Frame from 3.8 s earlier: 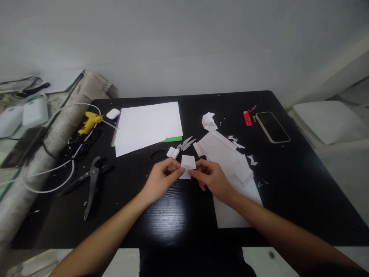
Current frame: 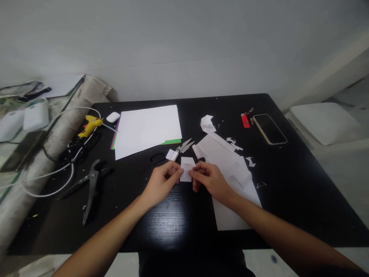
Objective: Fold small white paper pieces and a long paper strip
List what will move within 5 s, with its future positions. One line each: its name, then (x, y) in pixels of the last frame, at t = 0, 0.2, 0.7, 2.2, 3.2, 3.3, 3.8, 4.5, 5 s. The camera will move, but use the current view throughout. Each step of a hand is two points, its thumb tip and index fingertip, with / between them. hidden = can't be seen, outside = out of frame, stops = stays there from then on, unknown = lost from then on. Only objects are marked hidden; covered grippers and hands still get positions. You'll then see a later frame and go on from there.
left hand: (184, 169)/(181, 175) (183, 169)/(182, 174) (184, 171)/(183, 171) (182, 170)/(179, 168) (183, 171)/(184, 170) (183, 172)/(183, 167) (179, 172)/(183, 166) (178, 173)/(184, 170) (182, 176)/(186, 172)
right hand: (186, 171)/(192, 174) (186, 171)/(192, 174) (187, 173)/(189, 169) (187, 173)/(189, 166) (185, 178)/(187, 171) (186, 175)/(188, 170) (187, 172)/(189, 166) (187, 171)/(191, 169) (187, 172)/(191, 168)

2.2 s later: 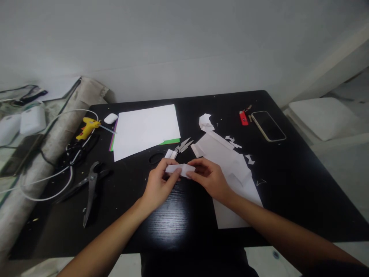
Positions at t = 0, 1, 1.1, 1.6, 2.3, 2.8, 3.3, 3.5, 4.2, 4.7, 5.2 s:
left hand: (181, 170)/(178, 168) (182, 171)/(183, 170) (182, 172)/(182, 167) (178, 172)/(183, 166) (178, 173)/(184, 169) (182, 175)/(186, 172) (182, 175)/(186, 173) (180, 176)/(185, 172) (178, 171)/(180, 168) (176, 171)/(180, 171) (171, 166)/(174, 166)
right hand: (186, 173)/(188, 165) (185, 178)/(187, 171) (185, 175)/(187, 170) (186, 172)/(189, 165) (186, 171)/(191, 168) (186, 172)/(190, 168) (187, 173)/(189, 169) (186, 173)/(190, 168) (196, 158)/(188, 161) (190, 171)/(188, 165) (192, 165)/(191, 159)

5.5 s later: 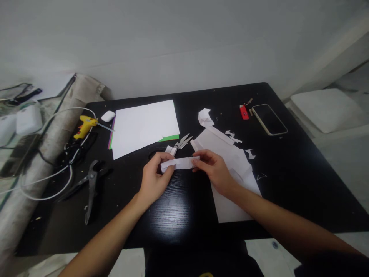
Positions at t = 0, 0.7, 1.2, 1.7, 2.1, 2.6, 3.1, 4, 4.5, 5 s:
folded white paper strip: (180, 163) (181, 164) (179, 165) (181, 166) (183, 169) (185, 171) (185, 172) (186, 166) stops
left hand: (172, 164)/(173, 160) (171, 164)/(175, 163) (171, 165)/(175, 163) (176, 167)/(178, 165) (182, 170)/(184, 169) (182, 170)/(182, 169) (183, 169)/(182, 169) (181, 171)/(183, 164) (183, 173)/(184, 171) (183, 174)/(189, 171)
right hand: (191, 160)/(193, 156) (191, 159)/(193, 157) (193, 158)/(190, 152) (188, 166)/(188, 157) (187, 166)/(186, 164) (186, 170)/(187, 165) (186, 172)/(187, 167) (187, 167)/(188, 161) (187, 168)/(188, 162) (187, 171)/(189, 160)

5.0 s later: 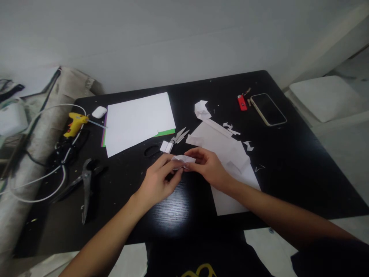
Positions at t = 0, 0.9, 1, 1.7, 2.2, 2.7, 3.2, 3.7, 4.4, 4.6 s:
folded white paper strip: (183, 162) (183, 164) (183, 163) (186, 163) (186, 164) (185, 163) (179, 159) stops
left hand: (179, 169)/(185, 166) (181, 169)/(186, 159) (181, 168)/(185, 158) (184, 172)/(189, 156) (177, 165)/(182, 158) (174, 167)/(183, 161) (171, 155)/(176, 154) (171, 155)/(175, 153) (180, 163)/(172, 150) (180, 164)/(172, 149)
right hand: (184, 166)/(186, 155) (182, 164)/(185, 156) (182, 163)/(185, 157) (186, 161)/(186, 156) (186, 157)/(186, 154) (187, 163)/(183, 153) (183, 173)/(181, 152) (180, 171)/(181, 165) stops

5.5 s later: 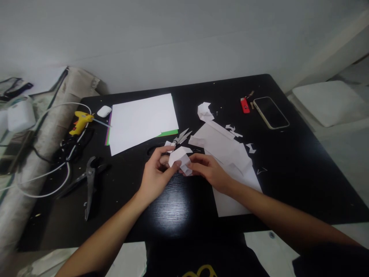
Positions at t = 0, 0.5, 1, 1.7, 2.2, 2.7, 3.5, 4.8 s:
left hand: (182, 162)/(175, 149) (178, 158)/(169, 148) (178, 159)/(169, 148) (177, 161)/(169, 148) (178, 159)/(168, 151) (177, 159)/(165, 153) (182, 165)/(170, 158) (181, 166)/(185, 162)
right hand: (185, 165)/(184, 166) (186, 170)/(189, 165) (183, 178)/(184, 171) (183, 176)/(179, 174) (186, 172)/(183, 175) (183, 173)/(188, 164) (184, 168)/(196, 164) (189, 163)/(188, 161)

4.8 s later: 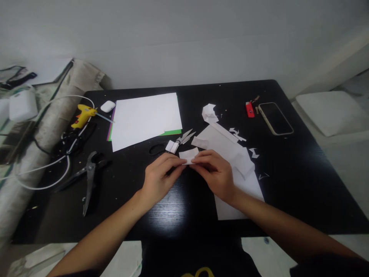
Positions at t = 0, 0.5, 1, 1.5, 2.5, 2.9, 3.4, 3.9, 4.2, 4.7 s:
folded white paper strip: (189, 156) (187, 153) (186, 153) (183, 153) (185, 171) (186, 166) (183, 168) stops
left hand: (184, 166)/(188, 162) (181, 167)/(188, 166) (187, 161)/(182, 163) (186, 161)/(182, 161) (180, 163)/(184, 165) (184, 167)/(181, 156) (183, 163)/(182, 163) (184, 163)/(182, 164) (183, 163)/(181, 164) (185, 165)/(184, 165)
right hand: (192, 164)/(192, 162) (192, 163)/(198, 153) (187, 168)/(197, 155) (188, 170)/(191, 158) (193, 164)/(190, 162) (189, 166)/(191, 159) (188, 167)/(191, 161) (188, 169)/(187, 161) stops

